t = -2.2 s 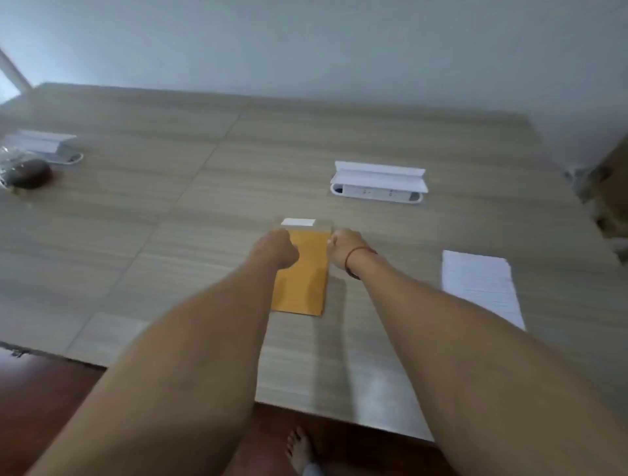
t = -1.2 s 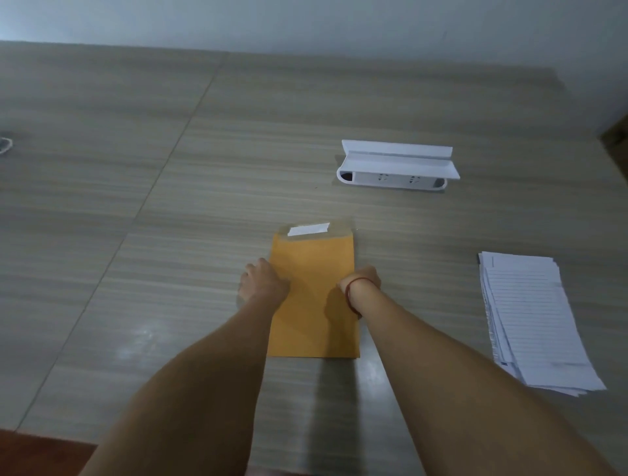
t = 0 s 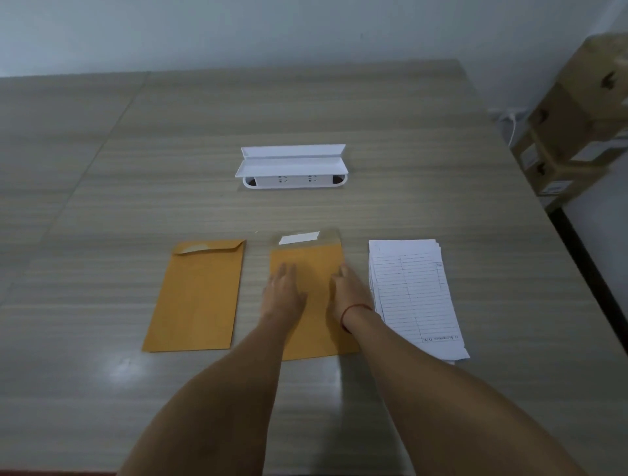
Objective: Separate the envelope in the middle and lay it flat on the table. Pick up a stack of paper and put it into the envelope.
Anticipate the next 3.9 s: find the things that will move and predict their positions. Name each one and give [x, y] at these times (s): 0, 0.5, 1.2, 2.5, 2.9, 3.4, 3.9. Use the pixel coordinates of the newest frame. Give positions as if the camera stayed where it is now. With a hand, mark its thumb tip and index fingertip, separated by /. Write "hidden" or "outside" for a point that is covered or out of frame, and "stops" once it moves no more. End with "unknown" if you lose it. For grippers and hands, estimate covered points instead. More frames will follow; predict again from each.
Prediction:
stack of white printed sheets: [414, 294] [414, 294] [414, 299] [417, 299] [396, 291] [318, 256] [307, 239]
white seal strip: [299, 238] [304, 233] [312, 235] [312, 235] [312, 235] hidden hidden
left hand: [305, 292]/[292, 265] [310, 286]/[300, 265] [394, 292]/[379, 288] [409, 301]/[404, 286] [393, 280]/[387, 274] [309, 240]/[299, 234] [291, 224]/[284, 219]
right hand: [338, 297]/[335, 289] [323, 291]/[334, 280] [426, 300]/[446, 297] [430, 287]/[457, 287] [414, 278]/[414, 273] [329, 253]/[327, 250] [325, 250]/[329, 249]

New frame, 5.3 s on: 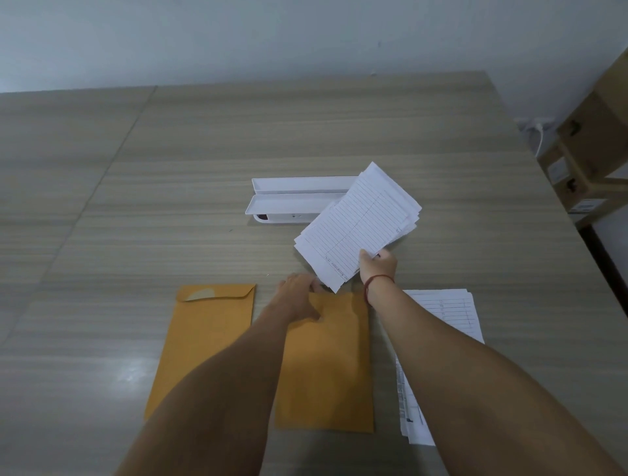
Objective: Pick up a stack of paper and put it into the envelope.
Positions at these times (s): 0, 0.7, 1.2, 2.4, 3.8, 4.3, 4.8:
orange paper envelope: [327, 355] [327, 354] [328, 344] [330, 341] [327, 349] stops
stack of white printed sheets: [357, 227] [355, 219] [331, 249] [329, 257] hidden hidden hidden
left hand: [324, 320]/[318, 295] [321, 314]/[313, 290] [322, 287]/[318, 281] [324, 279]/[321, 275] [324, 283]/[319, 282] [322, 285]/[320, 285] [313, 295]/[308, 261]
right hand: [366, 254]/[363, 252] [364, 244]/[366, 252] [354, 257]/[352, 262] [357, 250]/[357, 232] [341, 287]/[338, 287] [343, 286]/[337, 286] [347, 288]/[340, 267]

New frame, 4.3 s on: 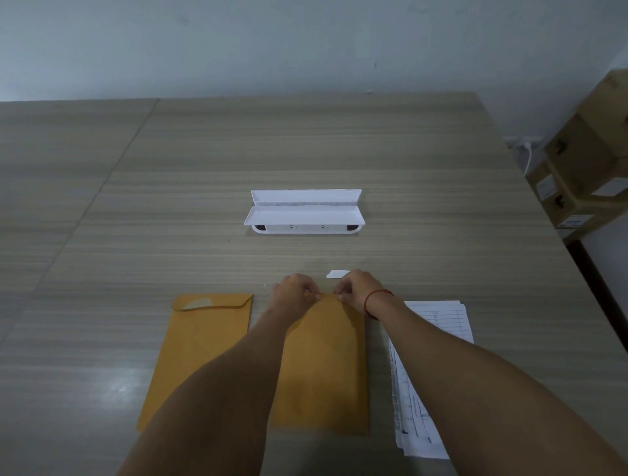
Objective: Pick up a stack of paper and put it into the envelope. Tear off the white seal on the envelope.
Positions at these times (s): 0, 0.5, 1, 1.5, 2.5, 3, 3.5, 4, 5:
orange paper envelope: [322, 358] [319, 360] [321, 363] [324, 362] [322, 338] [319, 294] stops
orange paper envelope: [198, 350] [198, 350] [198, 350] [198, 350] [198, 350] [198, 350] [210, 349] [221, 350] [328, 397]
white seal strip: [341, 274] [335, 273] [350, 246] stops
left hand: [318, 295]/[317, 295] [309, 305]/[305, 271] [307, 324]/[321, 298] [303, 334]/[316, 302] [314, 312]/[305, 287] [312, 275]/[304, 255] [224, 337]/[212, 326] [195, 355]/[182, 336] [313, 384]/[284, 358]
right hand: [339, 296]/[333, 296] [343, 298]/[336, 278] [345, 313]/[326, 305] [344, 347]/[333, 305] [325, 321]/[334, 284] [324, 280]/[333, 249] [259, 340]/[268, 331] [216, 343]/[245, 330] [366, 372]/[370, 359]

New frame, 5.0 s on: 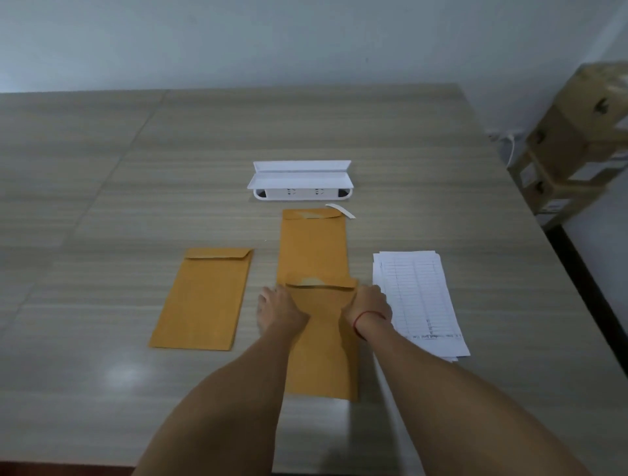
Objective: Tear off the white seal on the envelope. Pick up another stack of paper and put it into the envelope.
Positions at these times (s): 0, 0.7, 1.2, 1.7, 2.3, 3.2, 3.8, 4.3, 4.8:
orange paper envelope: [321, 335] [319, 332] [322, 329] [321, 328] [321, 327] [331, 317] stops
stack of white printed sheets: [417, 301] [417, 301] [417, 301] [417, 301] [417, 301] [417, 301] [410, 307] stops
left hand: [307, 313]/[281, 293] [318, 296]/[299, 265] [323, 297]/[298, 254] [321, 298]/[300, 262] [319, 297]/[311, 260] [344, 287]/[335, 274] [400, 311]/[391, 302] [387, 298]/[379, 281] [398, 303]/[374, 284]
right hand: [352, 304]/[356, 296] [345, 288]/[343, 263] [345, 289]/[343, 263] [345, 288]/[343, 263] [336, 294]/[324, 260] [400, 278]/[398, 272] [425, 304]/[457, 297] [413, 308]/[445, 296] [408, 313]/[424, 303]

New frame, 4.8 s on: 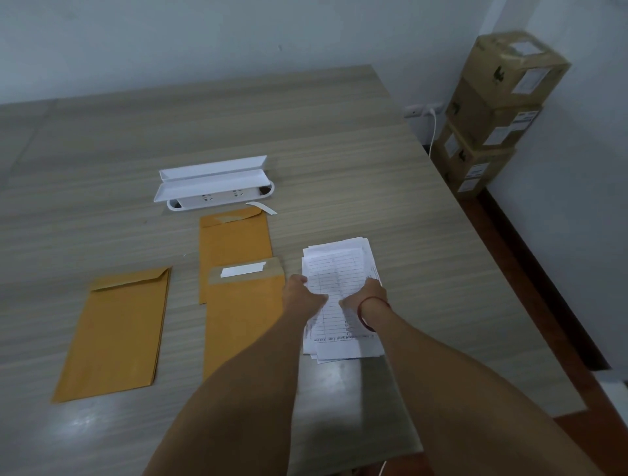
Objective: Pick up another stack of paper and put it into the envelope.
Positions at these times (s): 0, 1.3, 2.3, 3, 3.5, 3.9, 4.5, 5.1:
orange paper envelope: [246, 325] [246, 325] [246, 325] [233, 331] [234, 330] [232, 331] [230, 321] [226, 329]
stack of white printed sheets: [341, 297] [342, 296] [247, 264] [253, 210] [250, 208] [244, 224] [234, 243] [237, 245]
left hand: [327, 296]/[304, 280] [326, 266]/[313, 275] [226, 249]/[224, 245] [247, 303]/[235, 280] [246, 303]/[235, 281] [244, 292]/[235, 283] [239, 272]/[234, 273] [240, 275]/[236, 272]
right hand: [338, 304]/[355, 290] [343, 292]/[348, 279] [273, 268]/[274, 265] [274, 230]/[275, 230] [270, 230]/[269, 228] [272, 236]/[270, 235] [262, 249]/[267, 248] [255, 237]/[262, 232]

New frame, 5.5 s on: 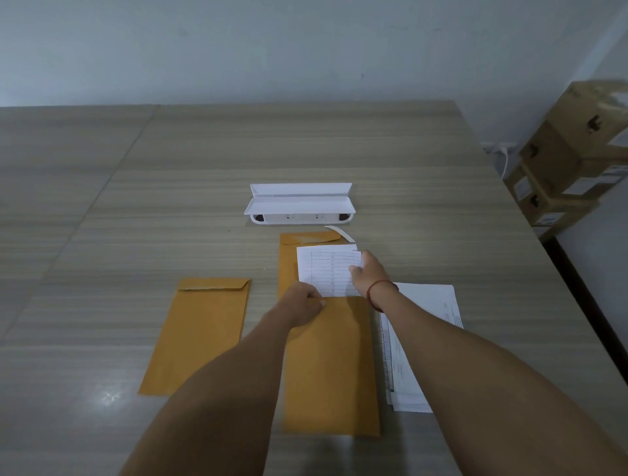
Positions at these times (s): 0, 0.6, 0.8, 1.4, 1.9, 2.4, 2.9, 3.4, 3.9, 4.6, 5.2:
white seal strip: [331, 279] [331, 279] [331, 279] [331, 279] [331, 279] [331, 279] [334, 277] [322, 282] [313, 285] stops
left hand: [324, 300]/[320, 304] [326, 293]/[320, 303] [325, 290]/[320, 298] [325, 288]/[319, 293] [326, 286]/[324, 289] [324, 288]/[321, 292] [325, 293]/[321, 295] [319, 308]/[300, 278] [321, 309]/[294, 282] stops
right hand: [354, 265]/[354, 261] [340, 278]/[343, 267] [353, 277]/[342, 273] [349, 284]/[340, 283] [338, 293]/[340, 292] [339, 287]/[342, 290] [339, 297]/[342, 299] [343, 296]/[346, 295] [335, 290]/[339, 289] [336, 285]/[343, 284] [332, 283]/[332, 281]

